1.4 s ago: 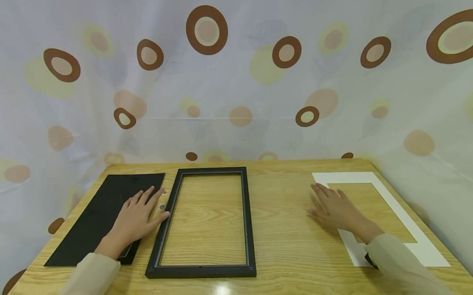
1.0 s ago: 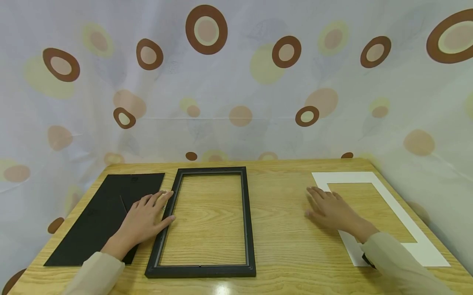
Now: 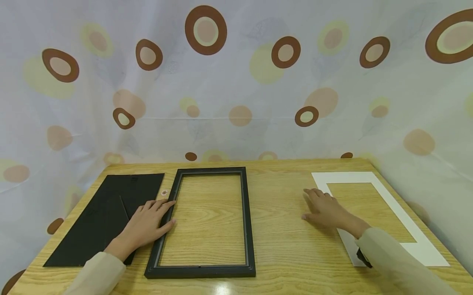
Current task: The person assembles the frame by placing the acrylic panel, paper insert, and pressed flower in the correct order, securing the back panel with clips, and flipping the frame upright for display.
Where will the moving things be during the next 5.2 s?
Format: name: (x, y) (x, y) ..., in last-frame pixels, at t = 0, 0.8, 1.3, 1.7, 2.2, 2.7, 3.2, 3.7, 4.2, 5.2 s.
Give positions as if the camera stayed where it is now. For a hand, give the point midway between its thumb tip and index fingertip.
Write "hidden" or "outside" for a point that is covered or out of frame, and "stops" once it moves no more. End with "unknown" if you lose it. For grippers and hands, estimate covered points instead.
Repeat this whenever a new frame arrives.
right hand: (305, 200) (305, 199) (305, 198) (310, 193) (312, 190) stops

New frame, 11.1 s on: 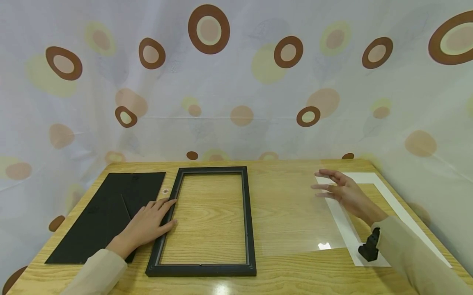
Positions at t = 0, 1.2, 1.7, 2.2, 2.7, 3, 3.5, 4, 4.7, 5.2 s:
clear acrylic panel: (297, 202) (251, 207) (226, 211) (213, 214) (211, 214) stops
right hand: (322, 178) (279, 181) (258, 185) (247, 190) (246, 190) (244, 189) (242, 190) (244, 189) (247, 190) (249, 191)

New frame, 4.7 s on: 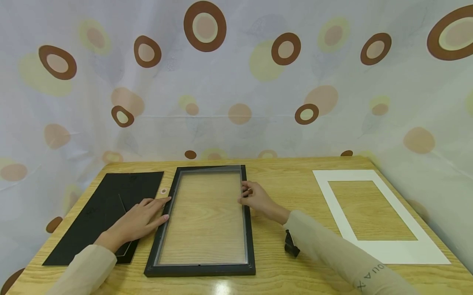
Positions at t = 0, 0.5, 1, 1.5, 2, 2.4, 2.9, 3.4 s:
right hand: (246, 189) (248, 190) (249, 190) (258, 188) (286, 181) (312, 177) (342, 178) (370, 182)

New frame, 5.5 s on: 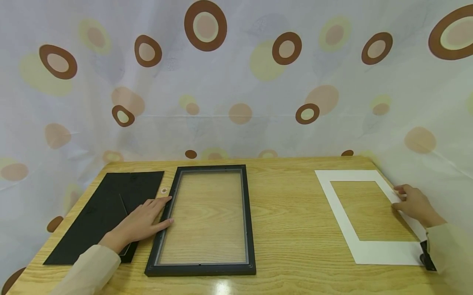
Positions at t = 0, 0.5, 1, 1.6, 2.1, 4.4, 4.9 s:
white paper mat insert: (370, 211) (370, 210) (368, 211) (368, 209) (367, 206) (305, 189) (280, 193)
right hand: (394, 196) (397, 196) (393, 195) (388, 195) (385, 190) (333, 175) (310, 178)

